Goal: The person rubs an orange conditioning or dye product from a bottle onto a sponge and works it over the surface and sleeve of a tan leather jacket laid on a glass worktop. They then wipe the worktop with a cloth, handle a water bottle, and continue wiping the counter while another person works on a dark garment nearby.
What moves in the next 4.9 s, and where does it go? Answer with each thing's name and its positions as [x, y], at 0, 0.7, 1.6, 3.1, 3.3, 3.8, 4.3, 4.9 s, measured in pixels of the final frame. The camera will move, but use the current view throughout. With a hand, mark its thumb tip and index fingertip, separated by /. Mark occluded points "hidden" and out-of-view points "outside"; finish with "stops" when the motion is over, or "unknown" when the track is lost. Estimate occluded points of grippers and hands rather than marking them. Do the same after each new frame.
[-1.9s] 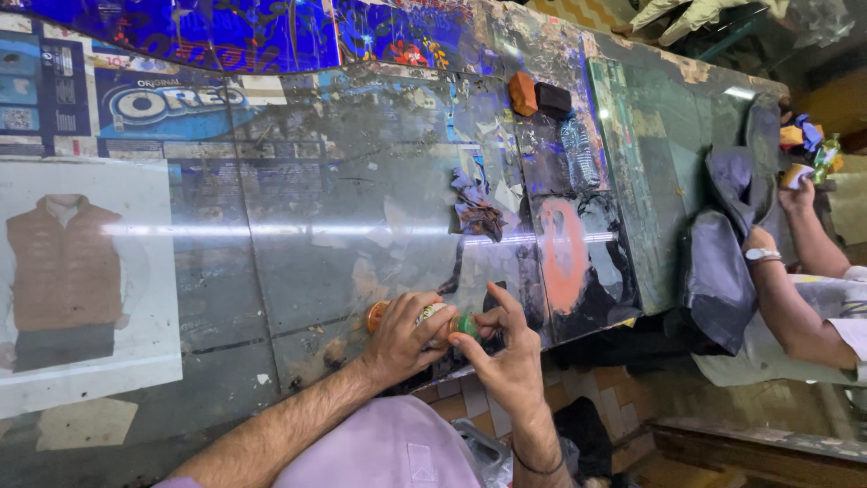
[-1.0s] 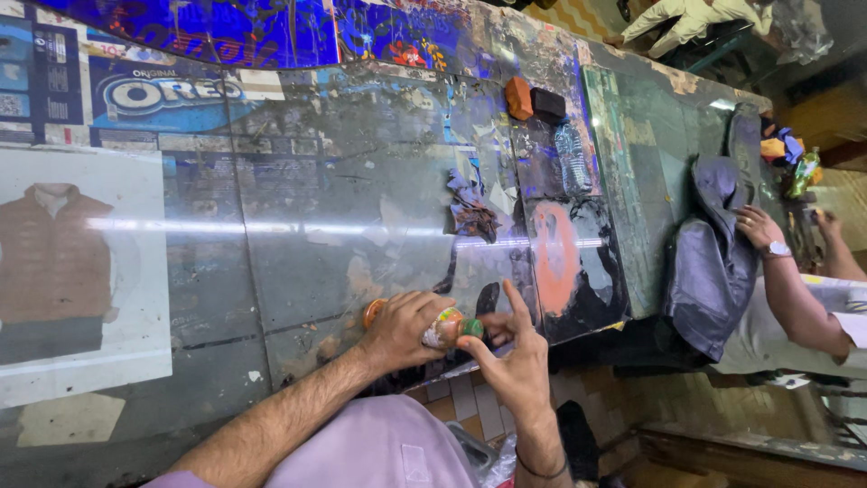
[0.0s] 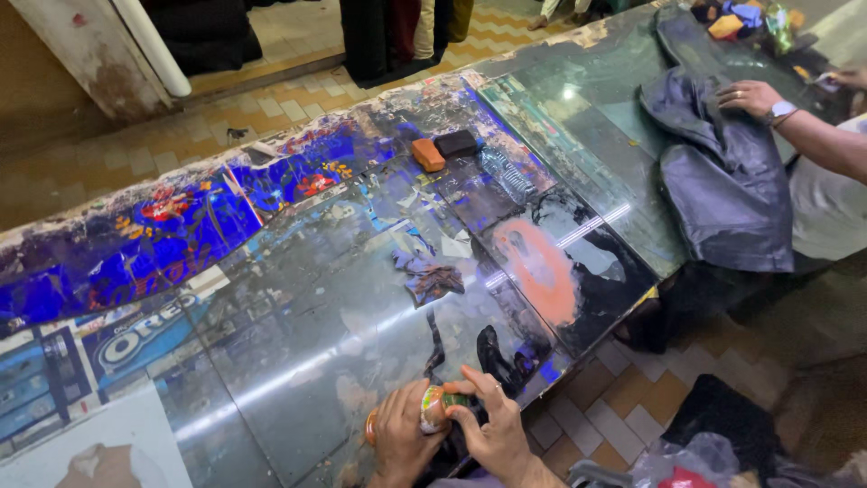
orange dye bottle with green cap: [425, 411] [476, 401] [496, 264] [471, 180] stops
stained blue-purple cloth: [428, 275] [428, 275] [428, 275] [495, 301] [507, 327] [497, 367] [446, 320] [492, 335]
left hand: [447, 419]/[425, 380] [466, 395]/[476, 378] [515, 254]/[484, 242] [474, 318]/[479, 299] [489, 313]/[487, 300] [463, 325]/[487, 332] [430, 323]/[432, 306] [481, 339]/[479, 326]
right hand: [451, 408]/[467, 363] [512, 397]/[513, 355] [562, 279]/[598, 250] [536, 335]/[491, 298] [530, 353]/[492, 309] [546, 367]/[482, 332] [586, 323]/[515, 316] [528, 380]/[517, 322]

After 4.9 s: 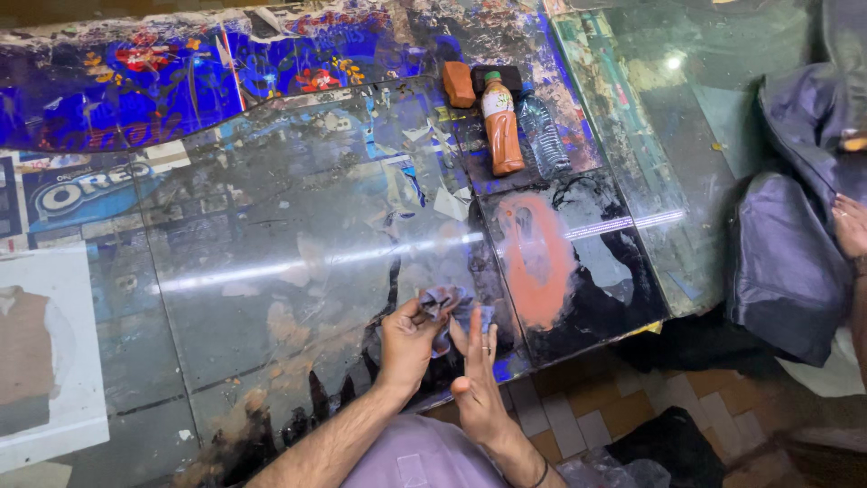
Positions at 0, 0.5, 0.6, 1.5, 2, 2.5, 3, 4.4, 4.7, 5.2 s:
stained blue-purple cloth: [452, 314] [450, 320] [439, 324] [459, 331] [465, 361] [470, 381] [444, 409] [388, 433] [394, 440] [448, 393]
left hand: [442, 314]/[445, 298] [442, 319]/[446, 300] [435, 317]/[443, 302] [442, 324]/[445, 319] [435, 334]/[444, 335] [431, 363]/[434, 361] [408, 429]/[448, 379] [379, 376]/[392, 357] [387, 386]/[399, 371] [422, 396]/[419, 385]
right hand: [461, 384]/[481, 313] [460, 357]/[447, 331] [454, 358]/[442, 344] [483, 340]/[479, 331] [500, 350]/[502, 339] [517, 376]/[512, 371] [502, 368]/[500, 364] [428, 422]/[440, 405] [432, 435]/[429, 423] [473, 399]/[471, 393]

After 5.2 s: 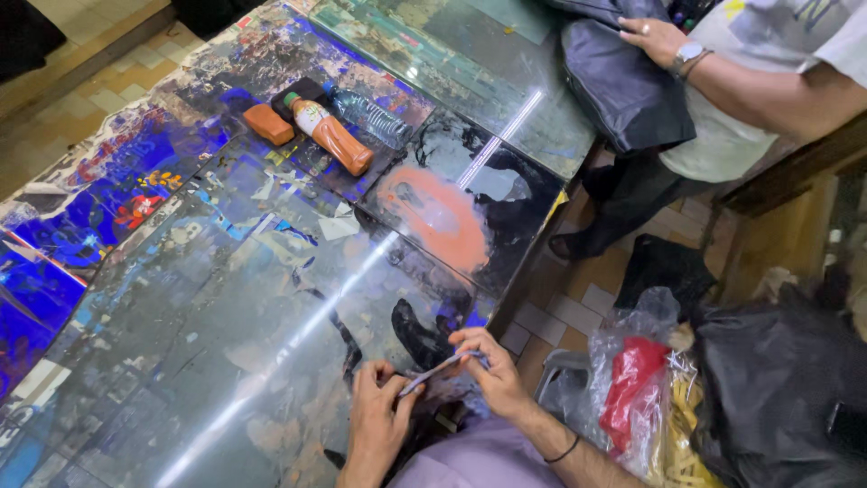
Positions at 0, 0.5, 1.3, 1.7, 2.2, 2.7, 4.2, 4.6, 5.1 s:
stained blue-purple cloth: [439, 370] [490, 247] [505, 203] [501, 201] [499, 198] stops
clear water bottle with blue cap: [370, 118] [370, 118] [370, 118] [352, 105] [413, 245] [388, 333] [400, 326] [408, 325] [415, 326]
left hand: [419, 389]/[412, 383] [469, 251]/[456, 245] [414, 145]/[379, 130] [386, 109]/[324, 99] [431, 253]/[401, 232] [407, 320]/[364, 335] [415, 340]/[396, 320] [428, 325]/[404, 324] [431, 337]/[410, 319]
right hand: [462, 358]/[458, 355] [499, 198]/[503, 178] [490, 214]/[487, 183] [478, 221]/[484, 181] [478, 213]/[478, 177] [468, 208]/[471, 173] stops

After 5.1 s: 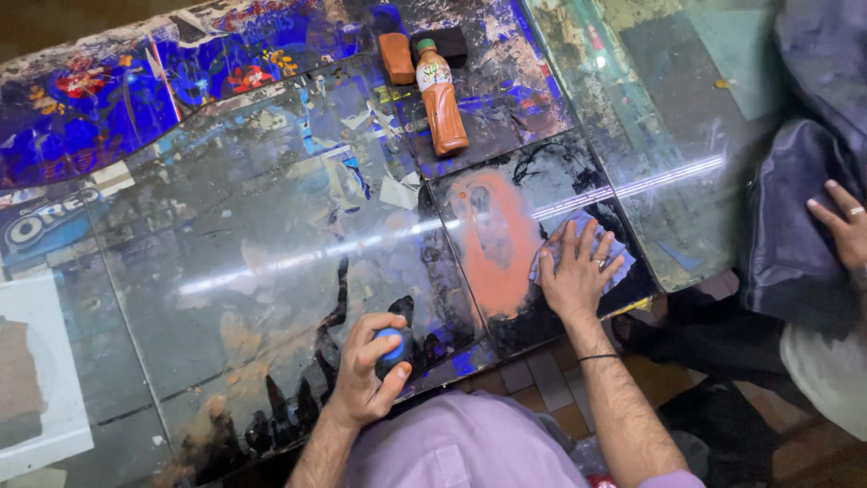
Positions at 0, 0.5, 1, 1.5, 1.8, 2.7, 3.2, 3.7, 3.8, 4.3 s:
stained blue-purple cloth: [583, 253] [581, 255] [578, 257] [559, 294] [533, 303] [500, 280] [507, 250] [529, 277] [529, 271] [547, 283]
clear water bottle with blue cap: [392, 348] [393, 338] [451, 259] [454, 224] [465, 210] [440, 201] [232, 279] [262, 283] [266, 279] [255, 284]
left hand: [407, 362]/[392, 339] [408, 347]/[382, 314] [461, 282]/[470, 232] [464, 250]/[492, 212] [474, 236]/[504, 203] [456, 215]/[462, 161] [267, 274]/[198, 264] [294, 291]/[264, 258] [298, 287]/[270, 256] [295, 297]/[281, 286]
right hand: [543, 255]/[574, 222] [540, 257]/[570, 224] [542, 254]/[563, 226] [516, 297]/[549, 263] [491, 309]/[524, 277] [470, 273]/[496, 242] [468, 248]/[489, 214] [496, 261]/[525, 228] [497, 257]/[527, 224] [517, 284]/[543, 252]

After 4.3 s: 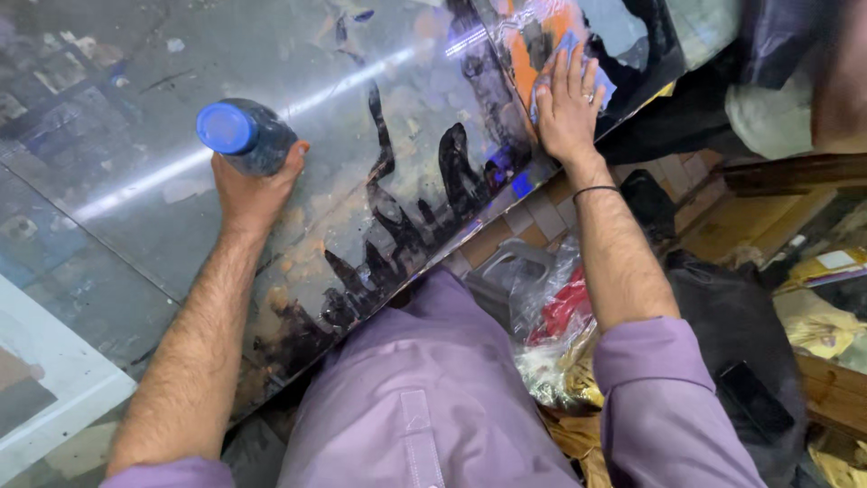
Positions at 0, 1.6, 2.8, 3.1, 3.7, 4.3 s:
stained blue-purple cloth: [570, 79] [561, 64] outside [611, 25] [606, 33] outside
right hand: [537, 86]/[563, 42] [526, 74]/[552, 32] outside [567, 34]/outside [574, 42]/outside [478, 3]/outside

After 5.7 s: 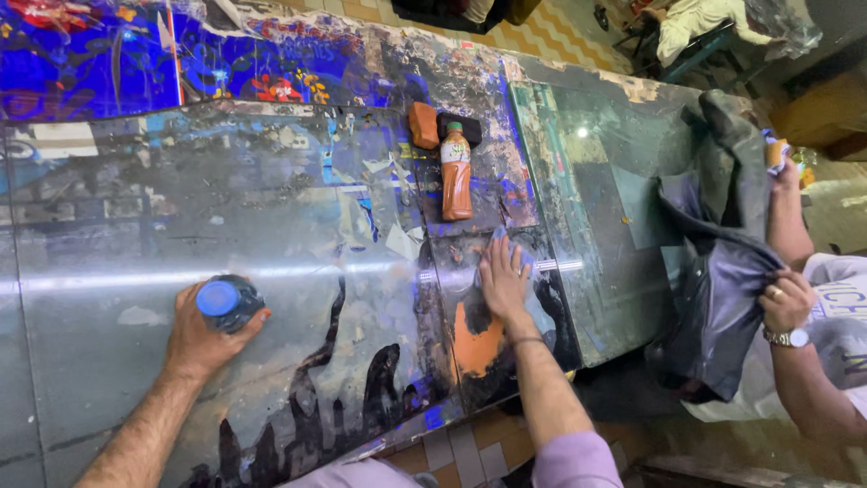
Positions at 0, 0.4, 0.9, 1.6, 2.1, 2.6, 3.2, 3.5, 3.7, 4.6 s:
stained blue-purple cloth: [507, 258] [498, 259] [490, 254] [487, 264] [483, 255] [500, 368] [497, 368] [484, 326] [499, 373] [495, 372]
clear water bottle with blue cap: [229, 302] [221, 303] [212, 303] [193, 304] [178, 303] [182, 303] [179, 298] [178, 293] [190, 297] [444, 296]
left hand: [266, 318]/[247, 288] [262, 316]/[244, 287] [257, 318]/[235, 288] [244, 319]/[226, 286] [237, 316]/[223, 285] [240, 317]/[225, 286] [239, 313]/[223, 277] [236, 311]/[209, 269] [227, 299]/[143, 264] [436, 317]/[467, 283]
right hand: [476, 265]/[488, 237] [468, 265]/[482, 235] [462, 259]/[480, 233] [458, 280]/[466, 252] [456, 257]/[472, 229] [464, 365]/[498, 344] [468, 381]/[480, 348] [450, 341]/[466, 312] [467, 390]/[479, 359] [454, 373]/[479, 348]

